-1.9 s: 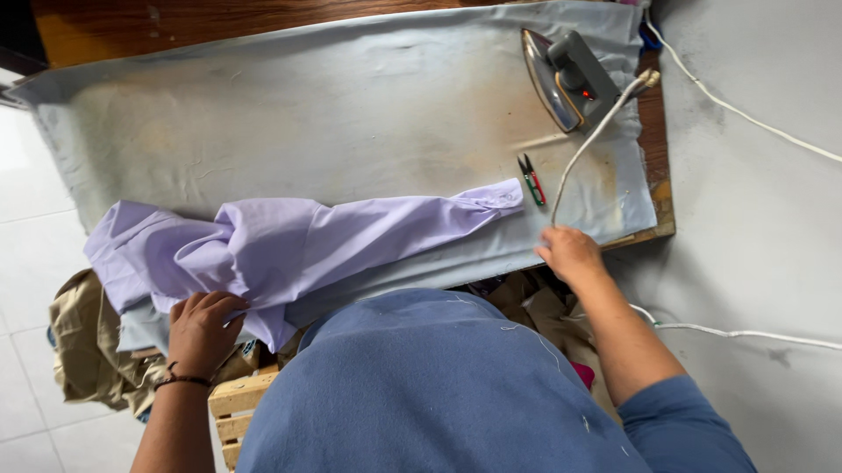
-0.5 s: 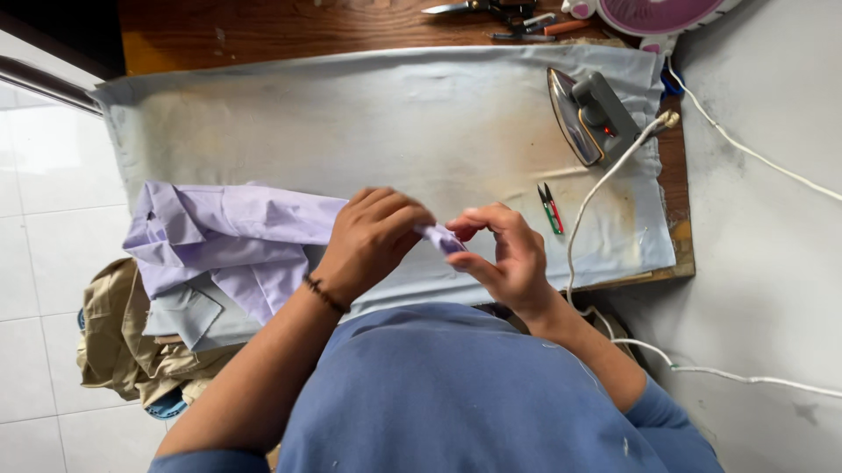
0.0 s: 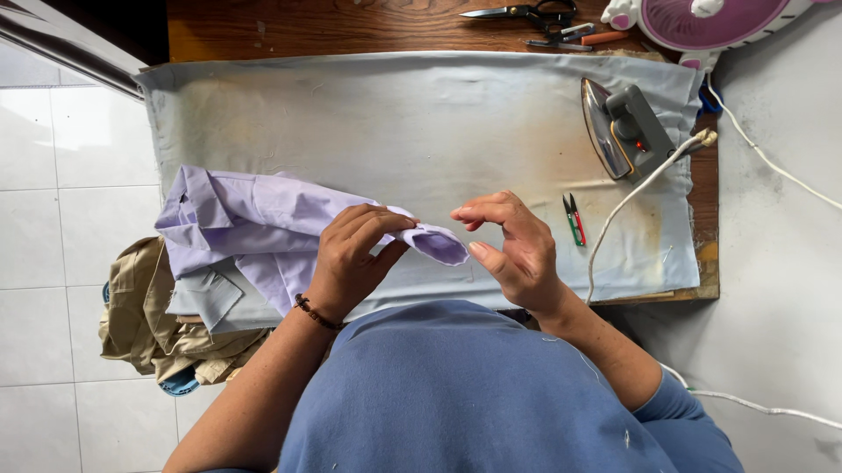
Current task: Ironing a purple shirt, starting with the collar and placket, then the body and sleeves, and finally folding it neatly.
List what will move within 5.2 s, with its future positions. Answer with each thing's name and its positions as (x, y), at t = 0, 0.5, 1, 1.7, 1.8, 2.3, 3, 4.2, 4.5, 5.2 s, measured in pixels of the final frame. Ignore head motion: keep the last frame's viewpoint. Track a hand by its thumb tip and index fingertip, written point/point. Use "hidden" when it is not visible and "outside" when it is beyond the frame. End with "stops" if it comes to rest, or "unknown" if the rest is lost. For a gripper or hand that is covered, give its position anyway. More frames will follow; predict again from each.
purple long-sleeved shirt: (263, 226) (262, 226) (252, 232) (242, 238) (240, 241) (238, 240) (237, 240) (232, 242) (231, 241) (309, 204)
left hand: (413, 233)/(412, 225) (426, 247)/(416, 218) (394, 240)/(407, 259) (384, 257)/(382, 240) (383, 258)/(381, 238) (378, 259)/(374, 239) (384, 259)/(376, 235) (372, 259)/(377, 273) (373, 257)/(377, 270) (292, 183)/(298, 171)
right hand: (469, 246)/(462, 216) (453, 216)/(449, 215) (440, 241)/(426, 238) (396, 246)/(385, 238) (397, 247)/(388, 239) (401, 249)/(396, 235) (386, 263)/(388, 234) (396, 253)/(394, 243) (390, 262)/(391, 239) (562, 188)/(575, 164)

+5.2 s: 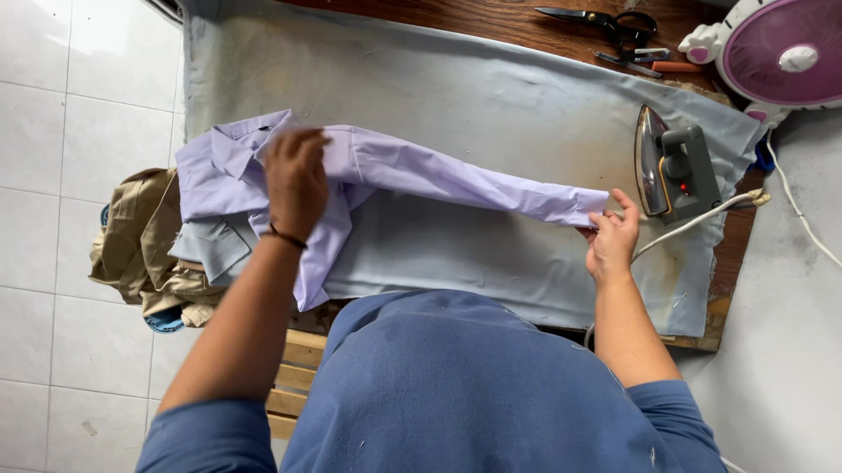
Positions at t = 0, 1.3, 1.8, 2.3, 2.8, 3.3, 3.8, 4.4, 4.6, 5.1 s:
purple long-sleeved shirt: (335, 177) (342, 130) (361, 129) (410, 118) (409, 117) (418, 115) (417, 112) (400, 119) (381, 123) (396, 138)
left hand: (324, 153)/(333, 143) (424, 156)/(406, 104) (496, 123)/(499, 124) (620, 160)/(608, 154) (596, 160)/(593, 153) (552, 139)/(549, 129) (530, 130)/(526, 121) (482, 136)/(479, 108) (463, 124)/(462, 92) (405, 91)/(405, 77)
right hand: (592, 213)/(611, 191) (539, 176)/(563, 144) (588, 196)/(608, 188) (623, 159)/(628, 164) (608, 168)/(621, 174) (602, 171)/(622, 172) (618, 166)/(624, 162) (563, 157)/(589, 129) (555, 165)/(583, 134) (554, 169)/(586, 136)

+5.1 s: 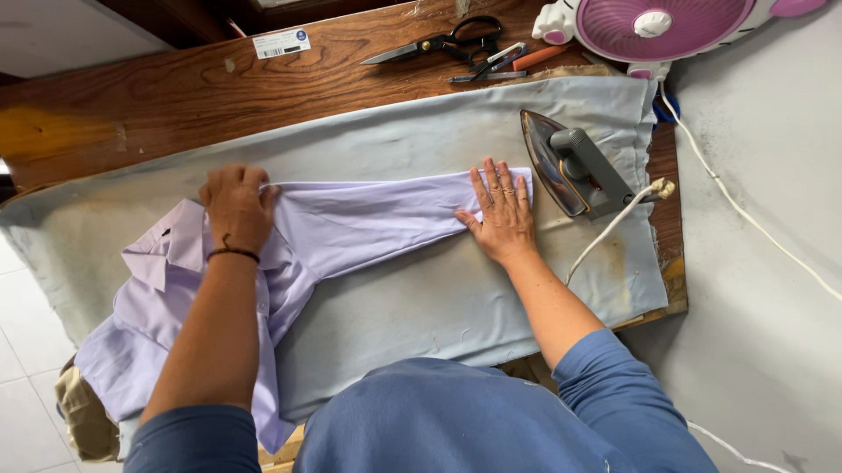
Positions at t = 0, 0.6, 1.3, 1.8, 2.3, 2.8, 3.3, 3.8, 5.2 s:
purple long-sleeved shirt: (279, 256) (247, 267) (233, 286) (220, 288) (235, 295) (219, 292) (216, 285) (219, 274) (266, 229)
grey electric iron: (572, 164) (572, 164) (497, 190) (340, 205) (286, 238) (371, 218) (461, 239) (405, 259) (502, 239)
left hand: (273, 189)/(263, 180) (353, 241)/(316, 191) (302, 324)/(296, 299) (303, 332)/(298, 303) (220, 275)/(215, 253) (289, 249)/(280, 225) (318, 252)/(292, 201) (309, 223)/(296, 198) (488, 181)/(478, 165)
right hand: (457, 211)/(474, 168) (458, 215)/(477, 174) (477, 186)/(507, 153) (324, 192)/(353, 179) (278, 209)/(307, 194) (373, 193)/(410, 176) (469, 203)/(500, 204) (401, 236)/(430, 229) (452, 235)/(473, 230)

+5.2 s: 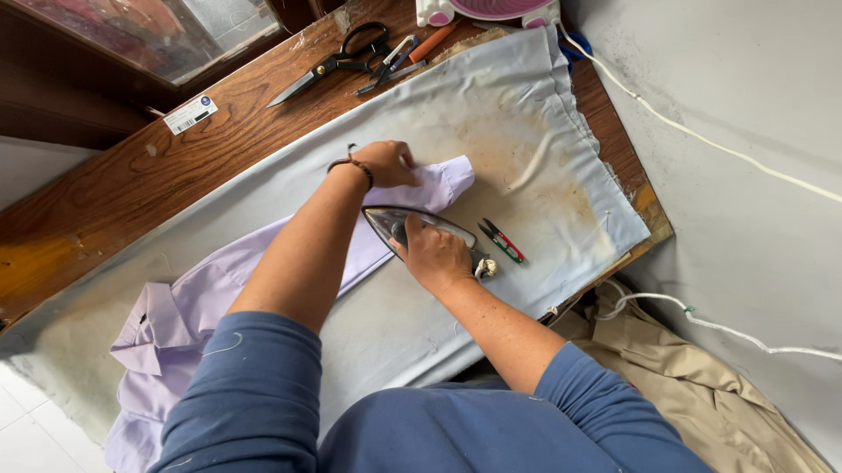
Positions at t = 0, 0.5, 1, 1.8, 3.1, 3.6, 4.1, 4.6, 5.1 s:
purple long-sleeved shirt: (224, 296) (240, 280) (233, 275) (337, 271) (283, 345) (300, 325) (306, 318) (309, 313) (310, 309)
grey electric iron: (421, 236) (441, 240) (444, 256) (497, 258) stops
left hand: (420, 182)/(409, 170) (451, 179)/(450, 159) (452, 175)/(455, 160) (440, 189)/(453, 150) (424, 252)/(417, 216) (438, 157)/(424, 158) (442, 181)/(431, 150) (443, 143)/(435, 123) (455, 147)/(449, 135)
right hand: (397, 245)/(415, 233) (402, 249)/(419, 236) (425, 279)/(437, 263) (442, 191)/(462, 163) (433, 237)/(434, 217) (448, 200)/(462, 185) (445, 183)/(451, 178) (443, 182)/(454, 171) (457, 154)/(470, 135)

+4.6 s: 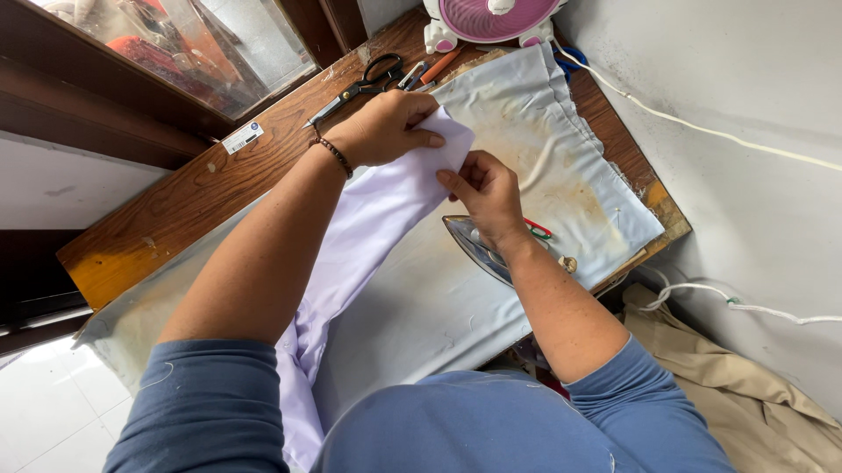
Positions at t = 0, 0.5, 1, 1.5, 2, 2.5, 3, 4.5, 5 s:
purple long-sleeved shirt: (326, 289) (327, 284) (273, 286) (288, 302) (285, 303) (288, 304) (275, 312) (236, 368) (248, 356)
grey electric iron: (489, 247) (489, 247) (489, 247) (489, 247) (489, 247) (489, 244) (453, 165) (339, 269) (399, 216)
left hand: (440, 141)/(433, 126) (450, 143)/(446, 135) (425, 155)/(424, 142) (421, 224)/(415, 192) (425, 225)/(421, 192) (427, 225)/(419, 191) (385, 254)/(361, 221) (294, 391)/(284, 376) (304, 357)/(294, 344)
right hand: (440, 173)/(451, 164) (450, 147)/(462, 132) (472, 154)/(476, 141) (459, 146)/(481, 151) (462, 141)/(483, 135) (487, 236)/(506, 222) (433, 162)/(456, 146) (307, 277)/(321, 250) (359, 221)/(382, 195)

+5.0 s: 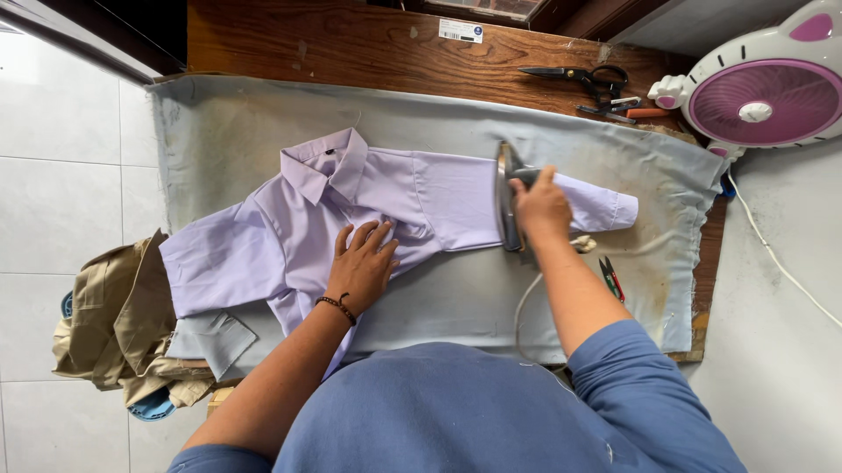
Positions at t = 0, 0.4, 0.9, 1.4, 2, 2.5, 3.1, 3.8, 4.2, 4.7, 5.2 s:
purple long-sleeved shirt: (342, 223) (365, 219) (375, 216) (410, 293) (592, 235) (744, 227) (558, 192) (545, 196) stops
grey electric iron: (520, 197) (560, 213) (538, 283) (548, 280) (562, 276) stops
left hand: (394, 261)/(393, 243) (281, 176)/(273, 159) (303, 177)/(281, 173) (491, 253)/(474, 232) (389, 213)/(390, 200) (432, 312)/(421, 289) (330, 294)/(318, 303) (337, 301)/(335, 292) (331, 294)/(326, 288) (344, 295)/(336, 293) (339, 296)/(339, 291)
right hand: (513, 180)/(546, 174) (571, 191)/(598, 195) (546, 277)/(571, 273) (453, 260)/(464, 218) (767, 179)/(783, 182) outside (516, 189)/(514, 168) (495, 172)/(501, 144) (482, 178)/(500, 143) (527, 182)/(539, 163) (562, 302)/(579, 291)

